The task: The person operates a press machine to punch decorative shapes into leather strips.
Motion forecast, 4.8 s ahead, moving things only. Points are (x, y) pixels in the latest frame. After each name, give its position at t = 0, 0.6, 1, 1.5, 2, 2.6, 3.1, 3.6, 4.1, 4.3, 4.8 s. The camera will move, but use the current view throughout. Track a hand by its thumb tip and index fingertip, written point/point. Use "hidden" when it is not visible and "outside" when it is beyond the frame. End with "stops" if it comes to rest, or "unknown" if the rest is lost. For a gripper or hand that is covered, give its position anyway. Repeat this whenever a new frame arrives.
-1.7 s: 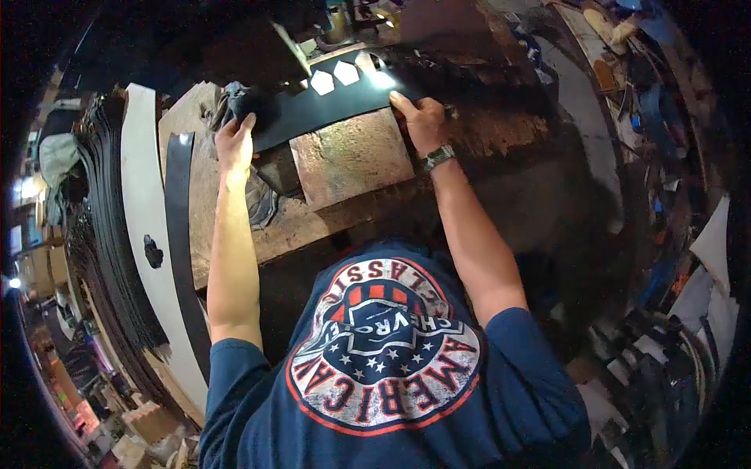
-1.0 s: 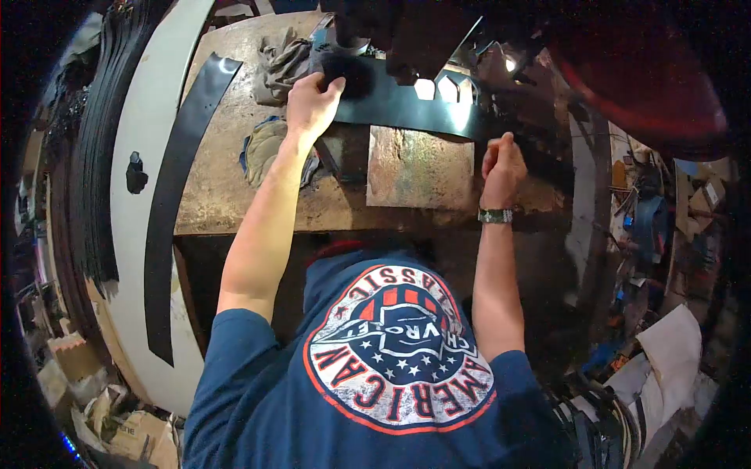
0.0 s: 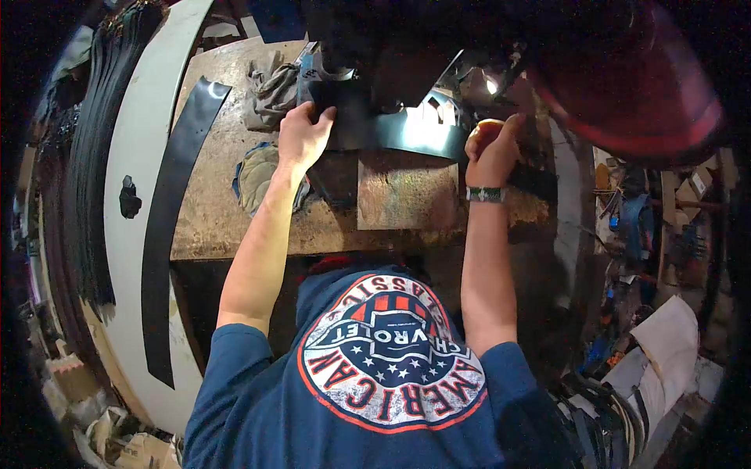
black leather strip with punched holes: (440, 135) (432, 209) (471, 223) (446, 216) (470, 211) (461, 210) (466, 153) (469, 150) (470, 150) (471, 149) (453, 151)
small black leather cutout: hidden hidden hidden (277, 109) (114, 196) hidden hidden hidden hidden hidden hidden
left hand: (334, 110)/(321, 113) (314, 260)/(309, 254) (387, 116)/(364, 82) (275, 121)/(273, 110) (123, 197)/(116, 197) (403, 240)/(383, 245) (342, 137)/(330, 149) (346, 124)/(340, 134) stops
right hand: (517, 114)/(487, 128) (438, 226)/(432, 222) (472, 259)/(475, 267) (487, 249)/(475, 231) (514, 243)/(496, 224) (477, 243)/(469, 225) (482, 173)/(479, 181) (486, 162)/(481, 167) (487, 158)/(482, 162) (489, 158)/(481, 164) (510, 127)/(492, 118)

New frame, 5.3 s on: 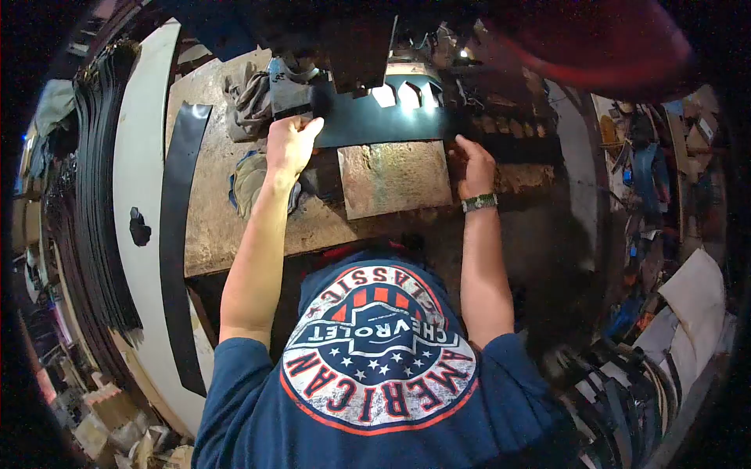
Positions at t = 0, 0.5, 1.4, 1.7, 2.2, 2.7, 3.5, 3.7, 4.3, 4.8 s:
black leather strip with punched holes: (437, 120) (438, 116) (429, 115) (430, 116) (420, 170) (439, 181) (455, 163) (458, 164) (486, 217) (450, 148)
small black leather cutout: hidden hidden hidden hidden (358, 142) (363, 143) (122, 230) hidden hidden hidden
left hand: (321, 121)/(314, 131) (320, 121)/(315, 133) (320, 123)/(313, 132) (318, 121)/(311, 132) (348, 216)/(345, 232) (369, 153)/(352, 131) (129, 224)/(124, 230) (248, 253)/(258, 241) (389, 282)/(375, 290) (335, 172)/(329, 181)
right hand: (463, 136)/(459, 142) (472, 129)/(463, 138) (475, 62)/(462, 66) (469, 80)/(454, 100) (418, 192)/(403, 196) (436, 213)/(431, 208) (488, 185)/(468, 169) (490, 194)/(466, 177) (533, 206)/(524, 189) (524, 149)/(519, 143)

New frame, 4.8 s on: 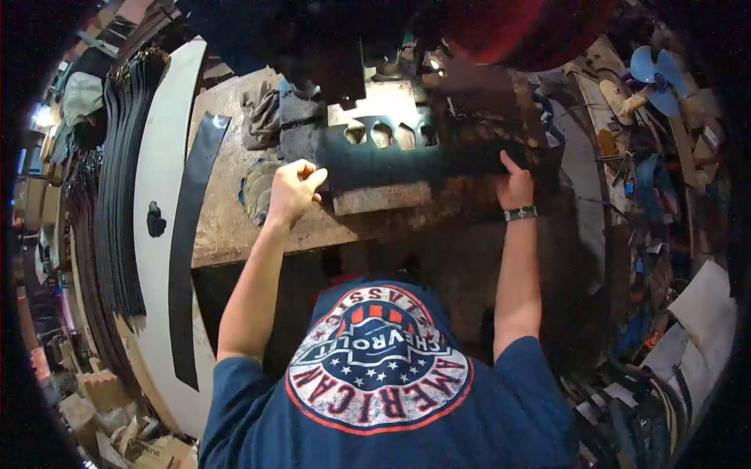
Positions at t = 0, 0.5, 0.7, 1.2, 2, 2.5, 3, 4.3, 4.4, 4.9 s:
black leather strip with punched holes: (428, 152) (436, 131) (436, 122) (435, 122) (426, 122) (411, 119) (400, 119) (427, 186) (426, 184) (412, 176)
small black leather cutout: hidden hidden hidden hidden hidden hidden hidden (307, 112) (271, 128) (144, 219)
left hand: (324, 170)/(319, 179) (339, 139)/(333, 153) (343, 137)/(333, 150) (343, 146)/(333, 146) (340, 145)/(334, 150) (338, 143)/(332, 151) (338, 145)/(332, 153) (311, 111)/(304, 105) (271, 132)/(268, 128) (150, 217)/(148, 216)
right hand: (505, 154)/(501, 149) (461, 136)/(451, 136) (438, 129)/(434, 132) (435, 129)/(437, 136) (437, 129)/(434, 139) (432, 66)/(415, 62) (437, 72)/(416, 96) (449, 194)/(437, 183) (447, 192)/(436, 181) (431, 184)/(428, 173)

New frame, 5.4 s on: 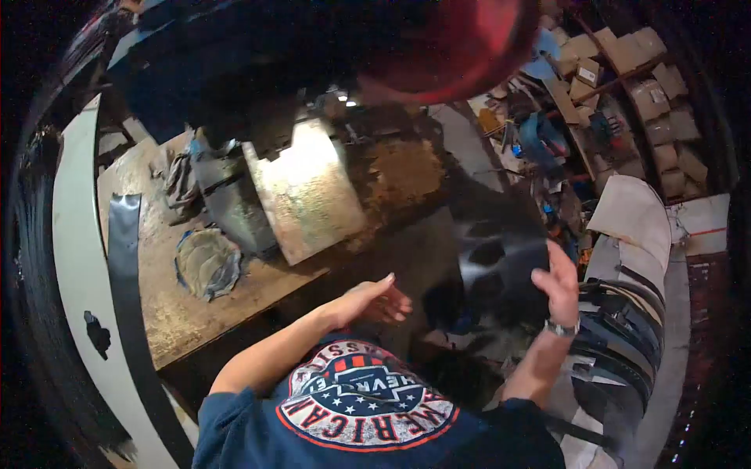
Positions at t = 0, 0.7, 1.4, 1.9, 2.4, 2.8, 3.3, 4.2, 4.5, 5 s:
black leather strip with punched holes: (505, 260) (510, 269) (505, 280) (463, 260) (464, 195) (400, 163) (343, 167) (329, 153) (318, 150) (310, 158)
left hand: (395, 273)/(411, 298) (492, 196)/(517, 218) (425, 247)/(474, 246) (338, 291)/(369, 260) (371, 230)/(376, 227) (331, 215)/(327, 216) (261, 222)/(261, 227) (264, 189)/(253, 202) (262, 185)/(253, 197) (257, 188)/(252, 200)
right hand: (536, 288)/(528, 252) (498, 335)/(491, 326) (539, 311)/(526, 292) (549, 275)/(539, 256) (539, 178)/(533, 166) (463, 130)/(456, 113) (390, 188)/(382, 196) (344, 156)/(345, 155) (343, 156)/(343, 155) (344, 152)/(337, 155)

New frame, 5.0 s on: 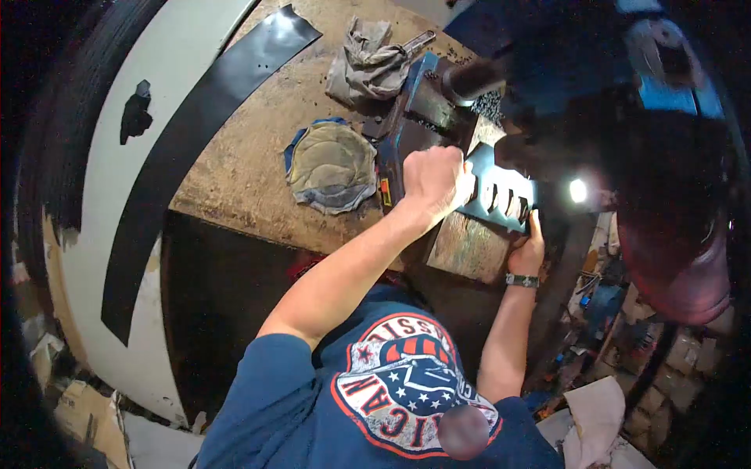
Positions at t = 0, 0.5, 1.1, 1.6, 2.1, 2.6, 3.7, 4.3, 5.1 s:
black leather strip with punched holes: (521, 197) (519, 194) (523, 193) (532, 200) (534, 203) (535, 202) (536, 200) (519, 262) (493, 269)
small black leather cutout: hidden hidden hidden hidden hidden hidden hidden (476, 216) (459, 194)
left hand: (468, 173)/(452, 175) (465, 156)/(453, 158) (469, 155)/(456, 156) (471, 156)/(453, 153) (471, 156)/(453, 157) (473, 152)/(454, 155) (474, 155)/(458, 154) (457, 274)/(436, 285) (444, 199)/(443, 189)
right hand: (535, 215)/(526, 209) (541, 204)/(531, 205) (542, 202)/(535, 201) (542, 204)/(537, 205) (544, 233)/(527, 233) (577, 232)/(570, 213) (586, 227)/(559, 228) (497, 272)/(472, 268) (496, 282)/(482, 276)

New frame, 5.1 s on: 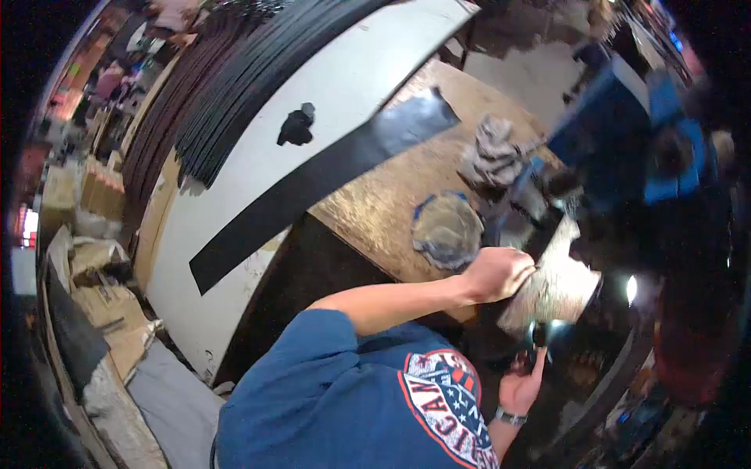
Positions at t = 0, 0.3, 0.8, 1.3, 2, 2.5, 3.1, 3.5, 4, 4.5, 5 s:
black leather strip with punched holes: (546, 340) (550, 338) (551, 331) (549, 335) (589, 355) (590, 327) (588, 289) stops
small black leather cutout: (534, 269) (323, 137) (276, 145) (272, 130) (283, 145) stops
left hand: (523, 270)/(523, 263) (306, 120)/(308, 124) (280, 150)/(262, 149) (278, 129)/(273, 130) (552, 348)/(548, 338) (555, 298)/(545, 303) (549, 238)/(540, 239) (552, 236)/(544, 235) (549, 237)/(540, 237) stops
right hand: (545, 351)/(536, 344) (552, 346)/(542, 344) (553, 342)/(538, 343) (556, 345)/(544, 336) (561, 354)/(552, 343) (612, 355)/(609, 344) (611, 325)/(608, 317) (614, 317)/(612, 308) (611, 320)/(609, 311) (606, 321)/(604, 312) (606, 326)/(601, 318)

